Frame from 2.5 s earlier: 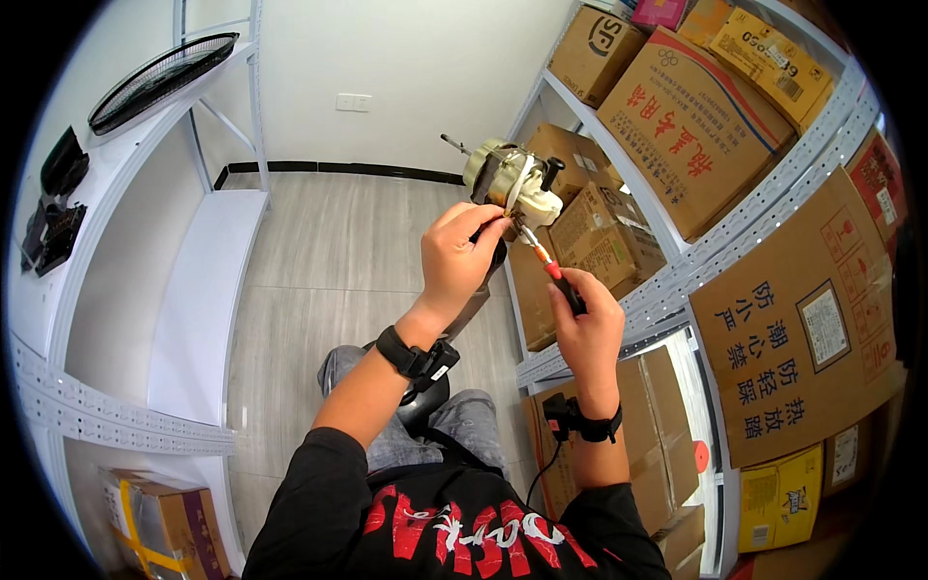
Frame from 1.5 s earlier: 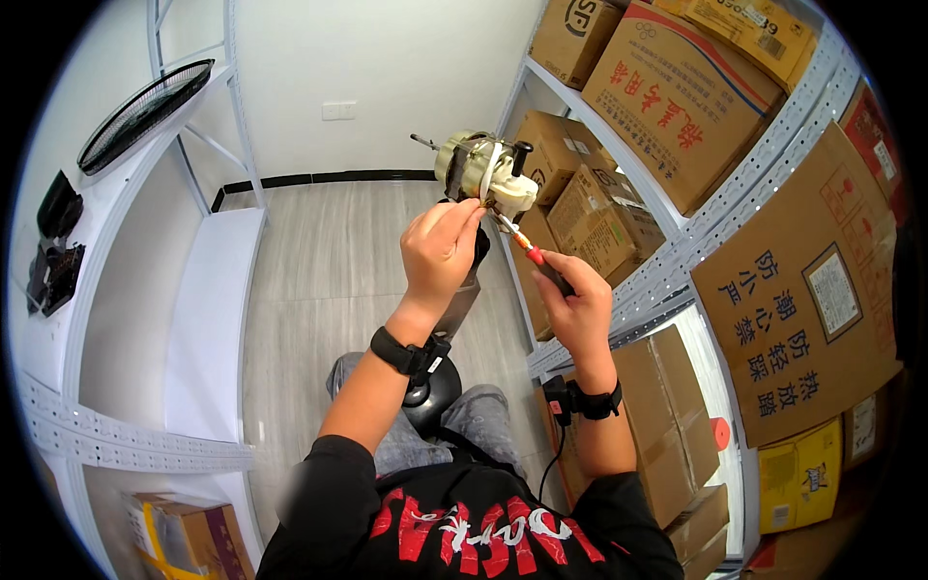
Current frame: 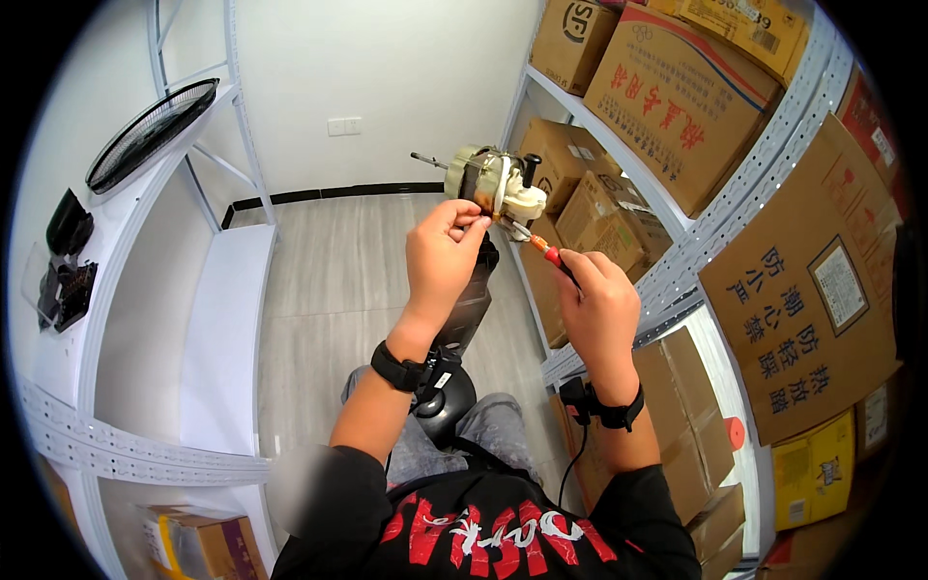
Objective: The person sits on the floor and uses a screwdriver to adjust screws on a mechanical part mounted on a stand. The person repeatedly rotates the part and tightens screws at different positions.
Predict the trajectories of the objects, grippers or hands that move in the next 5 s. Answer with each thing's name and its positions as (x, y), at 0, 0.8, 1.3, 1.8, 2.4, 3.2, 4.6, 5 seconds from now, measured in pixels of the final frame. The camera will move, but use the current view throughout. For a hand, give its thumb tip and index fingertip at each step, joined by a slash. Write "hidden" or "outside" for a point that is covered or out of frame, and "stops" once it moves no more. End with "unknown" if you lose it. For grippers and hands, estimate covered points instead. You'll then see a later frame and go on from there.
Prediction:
red and black screwdriver: (552, 255) (571, 247) (569, 245) (556, 245) (566, 273) (551, 267) stops
fan motor on black stand: (493, 181) (502, 188) (500, 186) (493, 190) (502, 204) (487, 199) stops
left hand: (485, 220)/(475, 210) (509, 224)/(494, 147) (515, 224)/(489, 143) (502, 226)/(480, 145) (503, 242)/(486, 157) (488, 238)/(472, 146) (481, 238)/(473, 147) unknown
right hand: (557, 272)/(562, 256) (583, 264)/(580, 245) (576, 260)/(575, 243) (579, 260)/(574, 248) (569, 294)/(582, 287) (551, 281)/(569, 278) (556, 272)/(571, 274) (554, 275)/(567, 274)

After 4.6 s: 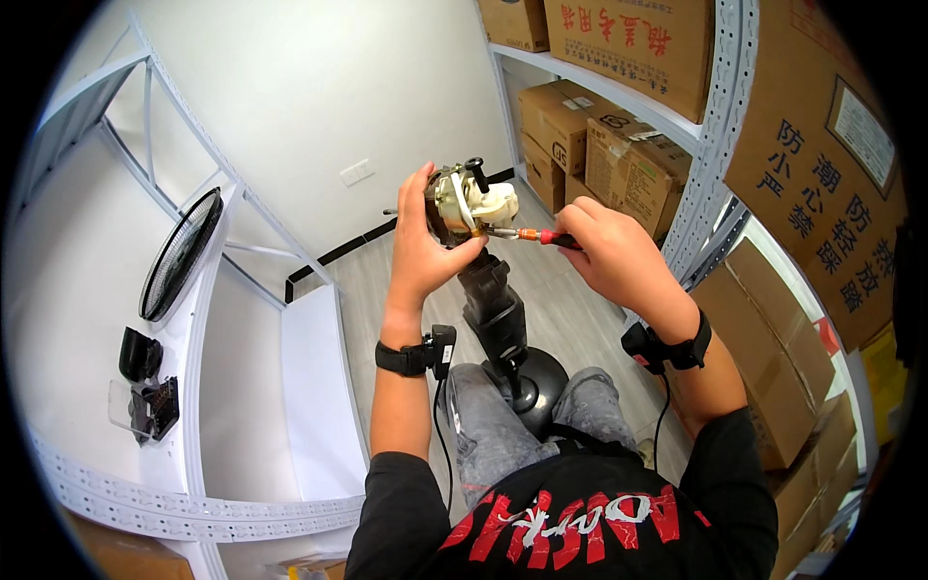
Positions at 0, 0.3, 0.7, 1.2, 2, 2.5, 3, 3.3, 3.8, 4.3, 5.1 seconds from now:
right hand: (556, 245)/(572, 241) (556, 248)/(569, 242) (562, 246)/(573, 236) (562, 249)/(573, 238) (561, 249)/(571, 239) (557, 252)/(570, 239) (556, 251)/(566, 237) (558, 252)/(570, 239) (554, 262)/(558, 254) (557, 242)/(558, 233) (550, 249)/(557, 253)

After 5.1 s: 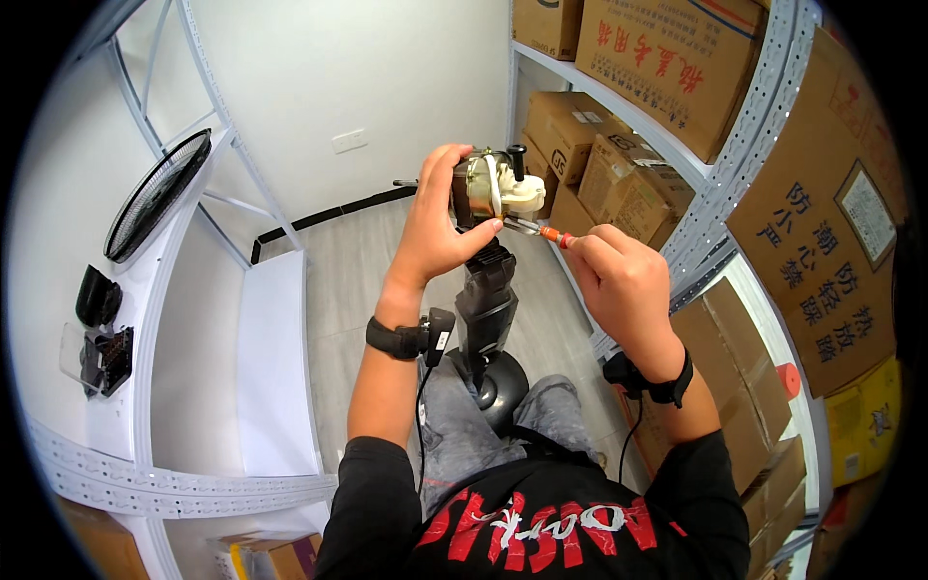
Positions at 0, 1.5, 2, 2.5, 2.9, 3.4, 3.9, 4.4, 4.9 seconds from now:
red and black screwdriver: (564, 239) (577, 242) (583, 239) (580, 234) (571, 222) (568, 223) (565, 221) (566, 227) (569, 228)
left hand: (496, 222)/(470, 146) (514, 221)/(480, 145) (515, 222)/(477, 142) (508, 220)/(456, 131) (415, 177)/(412, 130) (427, 173)/(416, 143) (497, 191)/(472, 121) (485, 202)/(478, 128) (485, 202)/(483, 132)
right hand: (577, 253)/(583, 259) (601, 255)/(589, 240) (593, 254)/(596, 245) (590, 249)/(597, 233) (590, 241)/(593, 217) (584, 234)/(592, 217) (586, 234)/(589, 218) (583, 241)/(586, 219) (587, 243)/(592, 223)

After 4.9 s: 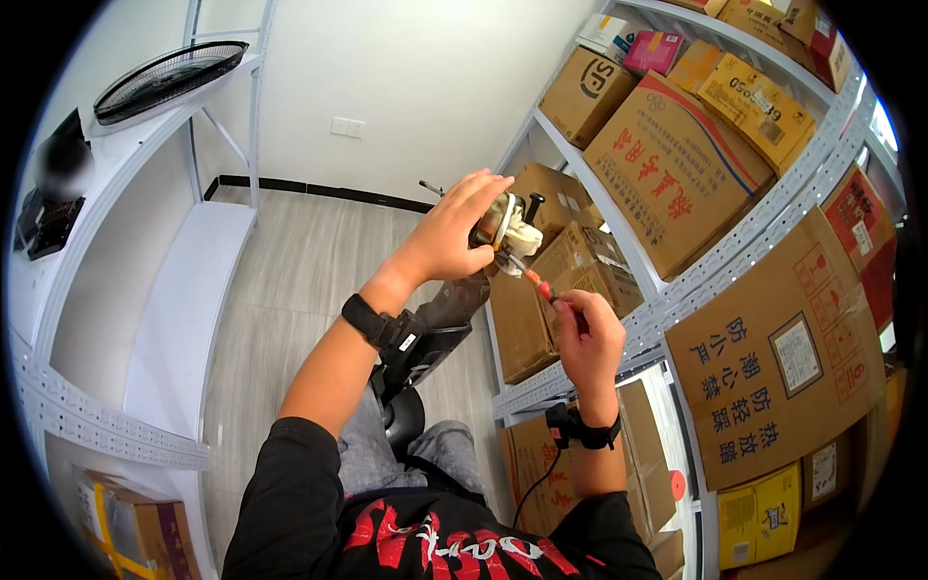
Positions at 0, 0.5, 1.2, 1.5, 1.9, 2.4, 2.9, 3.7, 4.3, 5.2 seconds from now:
right hand: (555, 308)/(567, 293) (549, 307)/(559, 295) (545, 307)/(558, 294) (539, 310)/(552, 298) (534, 313)/(548, 297) (538, 308)/(548, 295) (538, 306)/(550, 292) (535, 311)/(547, 288) (530, 308)/(543, 296) (549, 309)/(560, 291)

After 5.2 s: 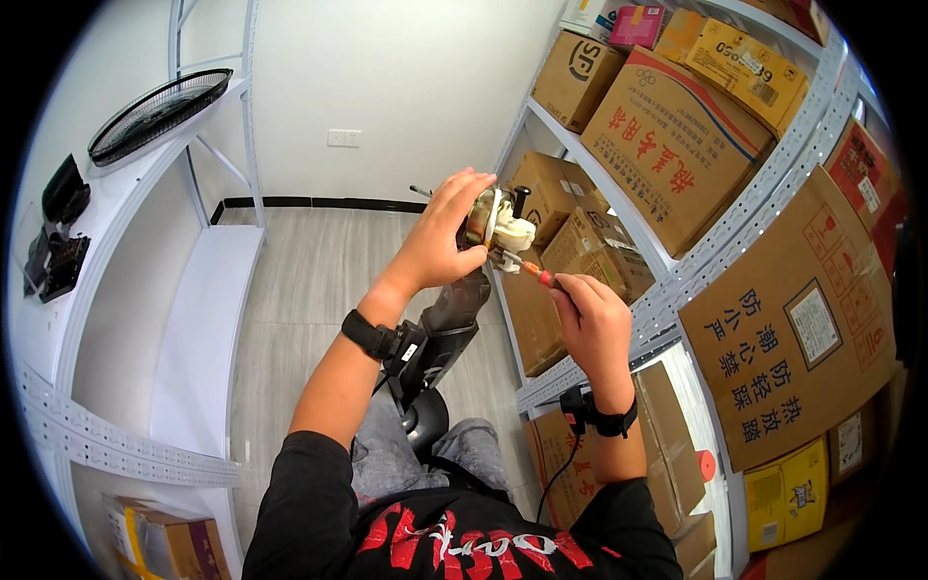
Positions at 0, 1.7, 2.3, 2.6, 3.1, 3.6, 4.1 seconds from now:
red and black screwdriver: (547, 277) (543, 270) (534, 297) (534, 318) (534, 323) (531, 281) (534, 279)
fan motor on black stand: (492, 219) (484, 220) (492, 225) (501, 240) (507, 241) (474, 213) (484, 215)
left hand: (476, 245)/(493, 181) (473, 249)/(490, 183) (481, 251)/(496, 194) (481, 261)/(505, 211) (483, 266)/(514, 214) (431, 261)/(406, 217) (496, 262)/(463, 219)
right hand: (550, 300)/(559, 280) (558, 284)/(561, 275) (541, 326)/(548, 314) (540, 343)/(547, 333) (540, 352)/(546, 333) (540, 303)/(552, 292) (549, 308)/(557, 288)

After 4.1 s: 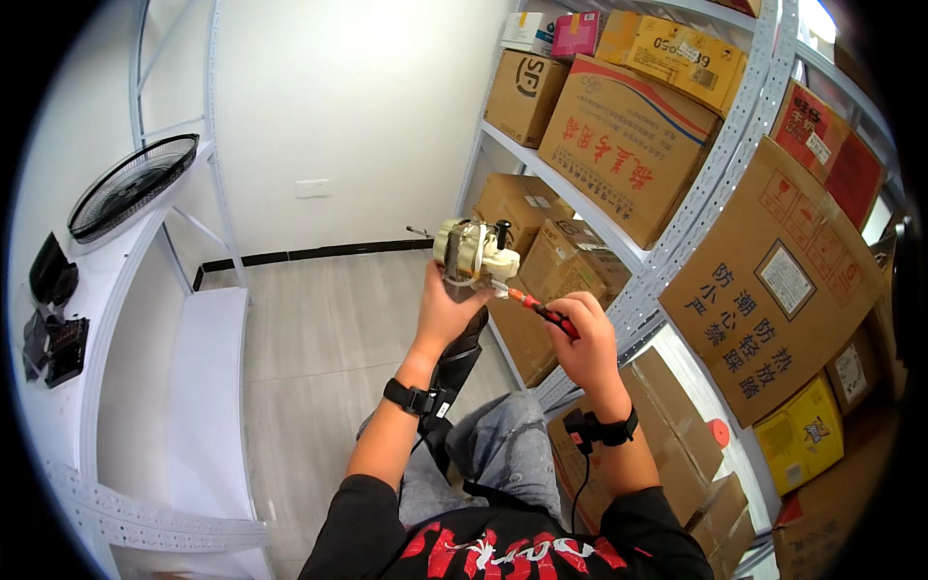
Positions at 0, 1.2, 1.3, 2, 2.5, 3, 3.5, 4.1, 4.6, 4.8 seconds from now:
red and black screwdriver: (531, 302) (521, 308) (520, 303) (506, 311) (517, 322) stops
left hand: (492, 291)/(455, 257) (477, 301)/(449, 262) (475, 299)/(441, 260) (488, 319)/(498, 298) (506, 325)/(515, 307) (510, 330)/(521, 309) (519, 335)/(532, 313) (516, 333)/(526, 319) (511, 334)/(523, 313) (511, 333)/(524, 311)
right hand: (549, 324)/(553, 305) (526, 339)/(546, 317) (524, 340)/(538, 315) (511, 365)/(519, 330) (526, 372)/(543, 347) (528, 377)/(545, 353) (531, 375)/(551, 350) (523, 376)/(551, 339) (522, 376)/(552, 341) (530, 376)/(549, 350)

